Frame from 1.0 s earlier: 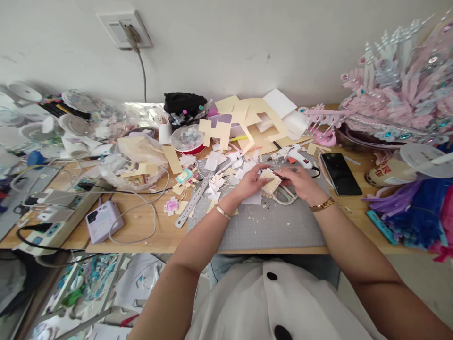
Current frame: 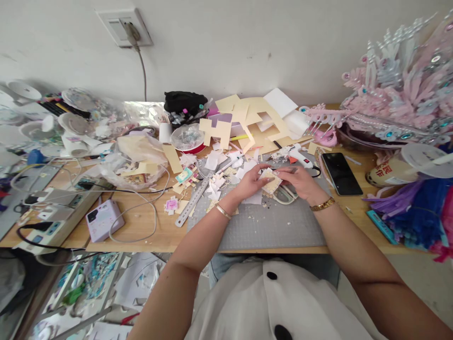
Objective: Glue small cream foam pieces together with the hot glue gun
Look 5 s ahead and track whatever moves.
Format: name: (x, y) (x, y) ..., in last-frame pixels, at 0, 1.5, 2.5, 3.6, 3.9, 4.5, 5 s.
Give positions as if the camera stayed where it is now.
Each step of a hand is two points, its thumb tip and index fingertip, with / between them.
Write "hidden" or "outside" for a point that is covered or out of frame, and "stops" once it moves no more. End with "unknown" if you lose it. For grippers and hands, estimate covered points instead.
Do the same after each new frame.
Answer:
small cream foam piece assembly: (271, 181) (269, 174) (270, 172) (272, 175) stops
right hand: (272, 174)/(273, 175) (273, 175)/(273, 175) (283, 164)/(278, 163) (277, 168)/(276, 168) (277, 167)/(275, 167) (275, 168)/(276, 167) (279, 164)/(278, 167)

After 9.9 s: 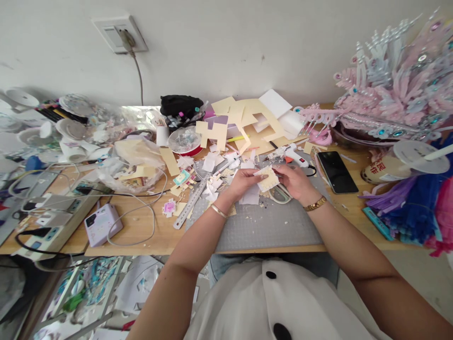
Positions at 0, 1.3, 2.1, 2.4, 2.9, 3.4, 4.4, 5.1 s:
right hand: (273, 166)/(272, 167) (270, 169)/(271, 168) (271, 169)/(272, 170) (271, 170)/(271, 171) (270, 172)/(269, 173) (271, 171)/(269, 173) (290, 154)/(286, 168) (268, 175)/(270, 173)

